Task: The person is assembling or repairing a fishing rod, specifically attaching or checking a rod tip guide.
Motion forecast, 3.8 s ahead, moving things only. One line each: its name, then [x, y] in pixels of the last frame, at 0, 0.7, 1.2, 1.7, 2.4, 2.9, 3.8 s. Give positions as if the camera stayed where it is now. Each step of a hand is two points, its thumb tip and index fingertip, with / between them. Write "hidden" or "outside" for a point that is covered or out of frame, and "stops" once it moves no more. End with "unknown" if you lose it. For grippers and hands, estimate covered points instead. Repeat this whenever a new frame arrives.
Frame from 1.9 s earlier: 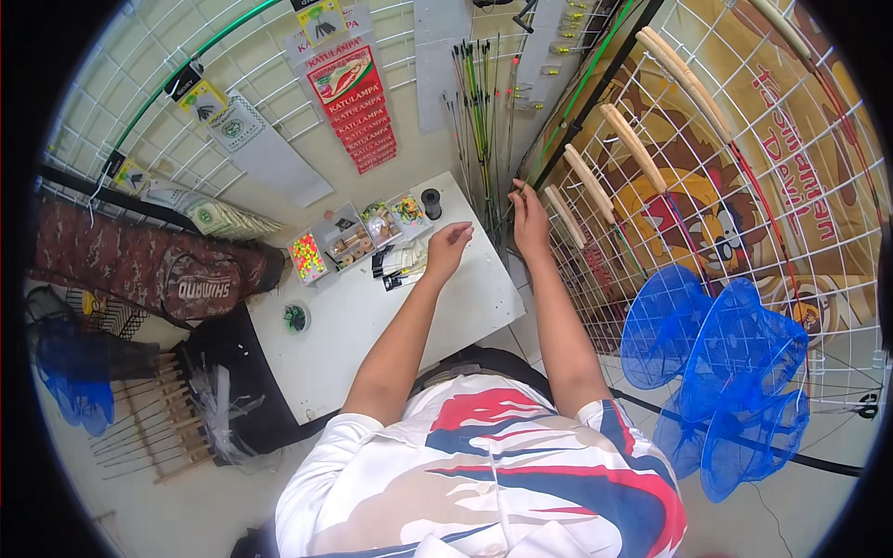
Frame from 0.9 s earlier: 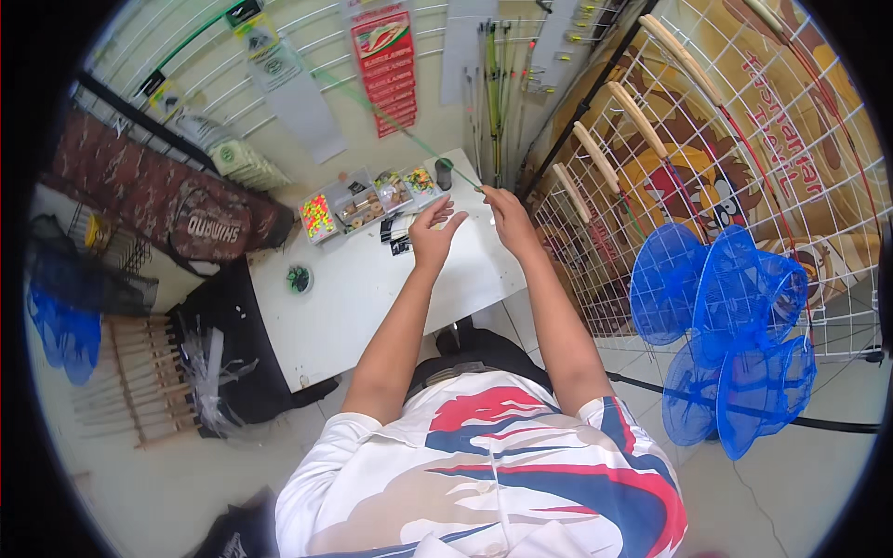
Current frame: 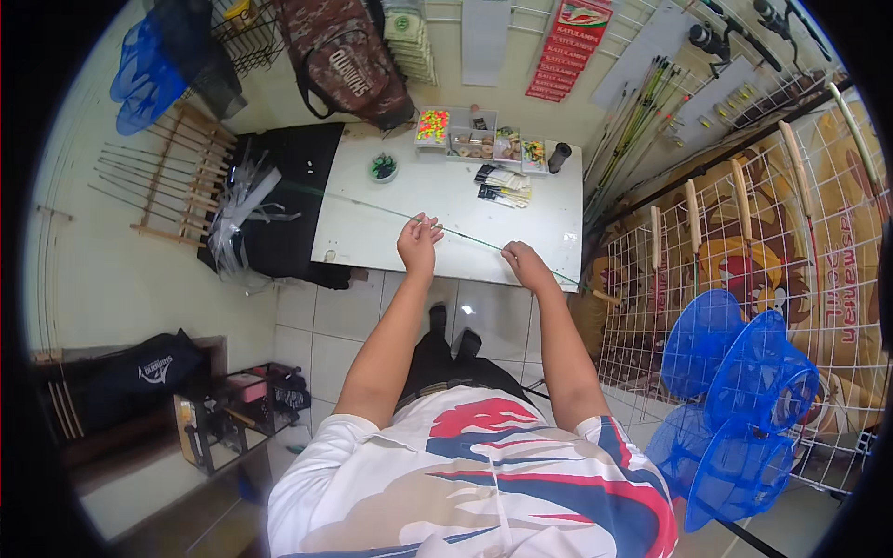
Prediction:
green fishing rod with wooden handle: [412, 218] [378, 233] [372, 235] [369, 238] [376, 243] stops
left hand: [426, 219]/[425, 216] [433, 244]/[431, 236] [395, 245]/[400, 242] [406, 250]/[407, 243] [425, 255]/[425, 254] [419, 258]/[418, 258] [418, 259]/[416, 259]
right hand: [503, 254]/[505, 255] [462, 249]/[462, 247] [459, 255]/[459, 250] [447, 249]/[447, 247] [445, 259]/[446, 256] [454, 262]/[456, 259] [453, 264]/[452, 259]

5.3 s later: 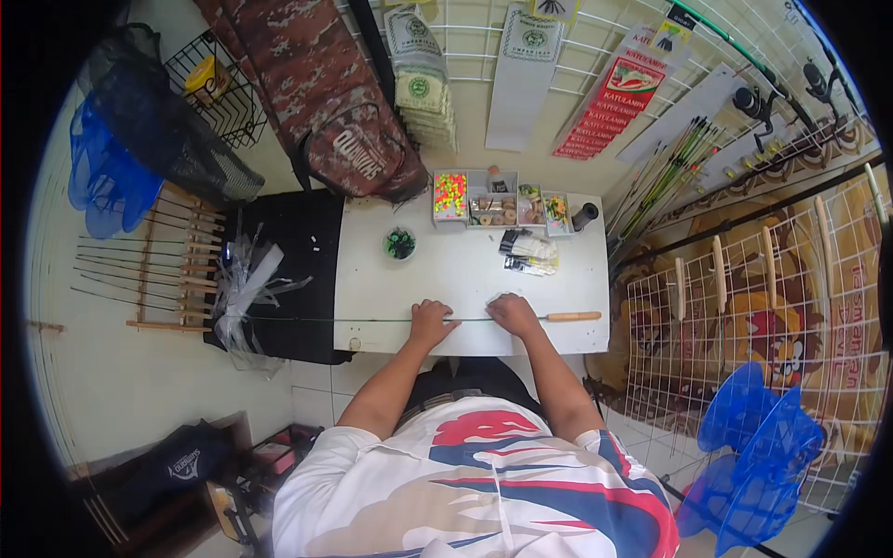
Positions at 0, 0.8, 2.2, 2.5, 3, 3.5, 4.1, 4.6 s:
small brown spool of fishing line: hidden [500, 221] [485, 279] [488, 284] [492, 285] [492, 282] [484, 279] [484, 283]
left hand: [457, 324]/[450, 315] [465, 299]/[457, 291] [485, 285]/[482, 276] [490, 287]/[487, 280] [490, 291]/[489, 279] [491, 286]/[488, 273] [481, 279]/[478, 272] [485, 286]/[480, 280]
right hand: [491, 312]/[491, 307] [494, 225]/[500, 222] [496, 280]/[495, 274] [498, 286]/[500, 282] [500, 290]/[501, 284] [499, 290]/[505, 285] [494, 285]/[495, 278] [494, 288]/[496, 283]

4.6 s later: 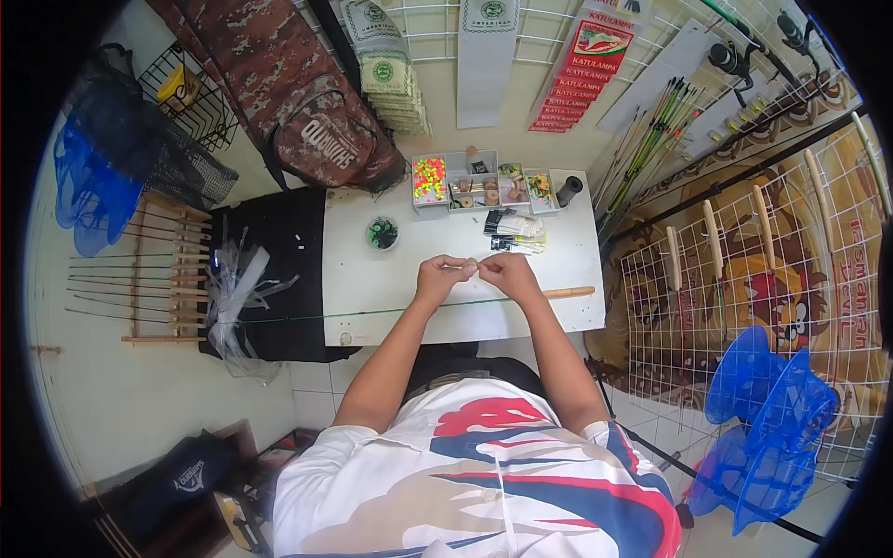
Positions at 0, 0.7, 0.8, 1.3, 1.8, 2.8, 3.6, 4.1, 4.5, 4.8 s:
small brown spool of fishing line: [470, 266] [473, 267] [473, 267] [457, 268] [453, 267] [461, 270] [443, 281] [416, 282] [392, 293] [384, 308]
thin rubber band: hidden hidden hidden hidden hidden [487, 268] [463, 271] stops
left hand: [471, 270]/[466, 264] [474, 274]/[468, 266] [474, 274]/[468, 266] [459, 271]/[458, 262] [455, 269]/[455, 258] [462, 266]/[462, 263] [444, 268]/[451, 269] [413, 269]/[421, 271] [386, 278]/[393, 280] [378, 293]/[386, 296]
right hand: [480, 271]/[482, 266] [482, 276]/[487, 271] [482, 276]/[486, 271] [501, 264]/[506, 262] [497, 265]/[499, 266] [469, 275]/[466, 261] [513, 267]/[517, 267] [535, 262]/[538, 264] [566, 265]/[569, 269] [582, 267]/[582, 270]

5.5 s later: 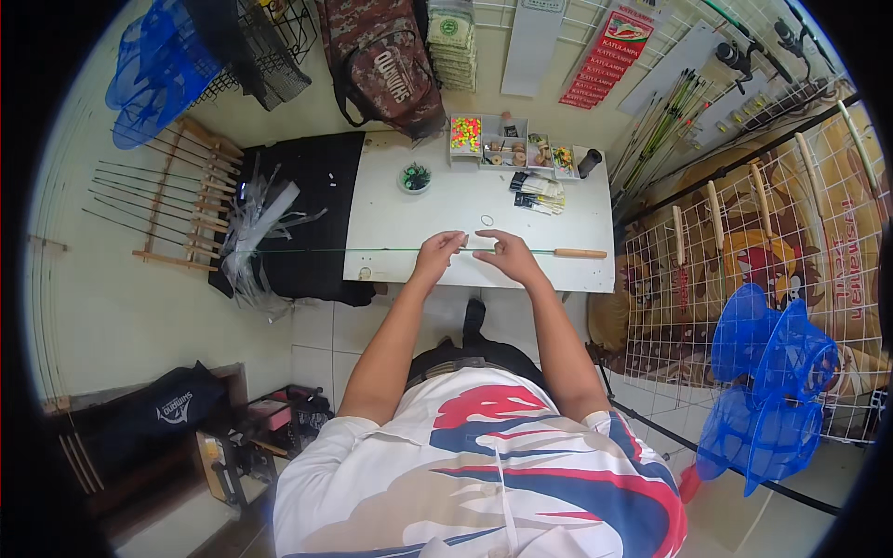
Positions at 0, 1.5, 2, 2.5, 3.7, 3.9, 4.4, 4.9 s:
small brown spool of fishing line: [456, 247] [370, 243] [459, 264] hidden hidden hidden [542, 232] [542, 232]
left hand: [461, 237]/[465, 236] [376, 232]/[365, 234] [473, 276]/[467, 232] [493, 279]/[492, 268] [516, 236]/[518, 214] [526, 238]/[533, 214] [526, 239]/[538, 217] [525, 213]/[520, 202]
right hand: [477, 258]/[480, 238] [563, 242]/[567, 243] [524, 247]/[525, 249] [527, 267]/[529, 269] [624, 208]/[613, 213] [616, 205]/[598, 202] [588, 209]/[586, 207] [534, 212]/[534, 212]

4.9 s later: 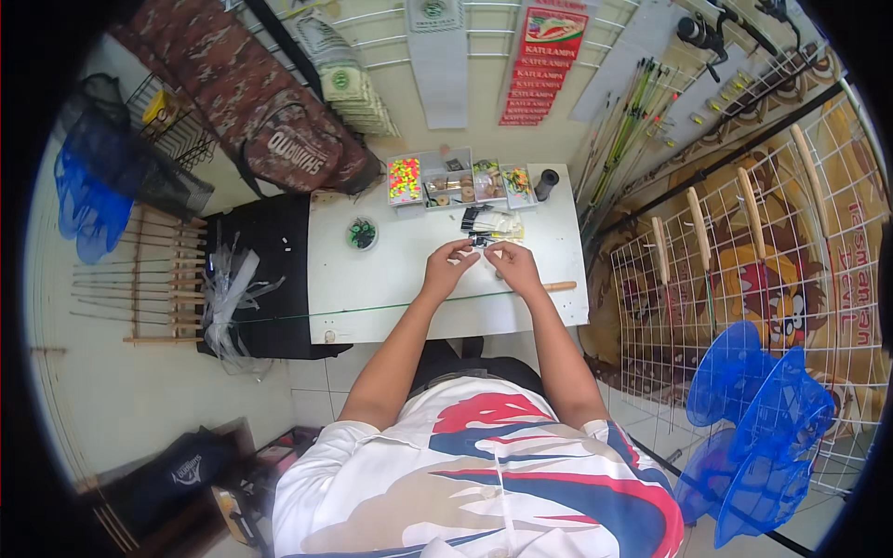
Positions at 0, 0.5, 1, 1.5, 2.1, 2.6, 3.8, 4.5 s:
green fishing rod with wooden handle: [382, 307] [382, 307] [382, 307] [382, 307] [382, 307] [381, 306] [365, 296] [365, 297]
left hand: [476, 257]/[471, 244] [464, 269]/[462, 268] [438, 287]/[435, 282] [402, 293]/[400, 287] [400, 298]/[398, 293] [415, 309]/[413, 299] [401, 297]/[399, 294] [401, 299]/[398, 295]
right hand: [486, 254]/[488, 252] [485, 264]/[488, 261] [453, 293]/[447, 271] [415, 267]/[406, 257] [412, 295]/[418, 293] [432, 294]/[439, 294] [419, 291]/[423, 286] [415, 292]/[418, 286]

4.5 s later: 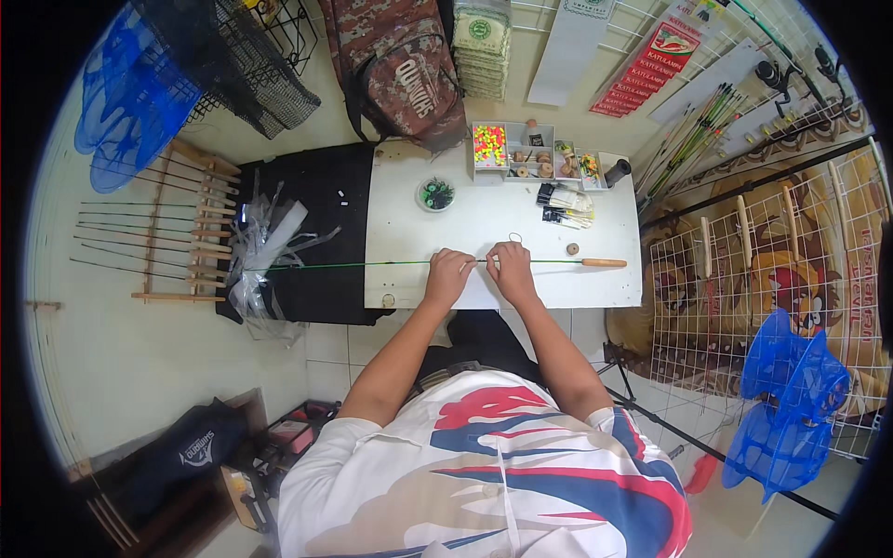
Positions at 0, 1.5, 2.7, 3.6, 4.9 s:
left hand: [474, 265]/[471, 261] [471, 265]/[470, 260] [479, 273]/[475, 264] [464, 267]/[462, 265] [425, 259]/[426, 259]
right hand: [488, 260]/[492, 255] [485, 266]/[489, 263] [488, 267]/[490, 264] [494, 276]/[493, 269] [500, 281]/[499, 269]

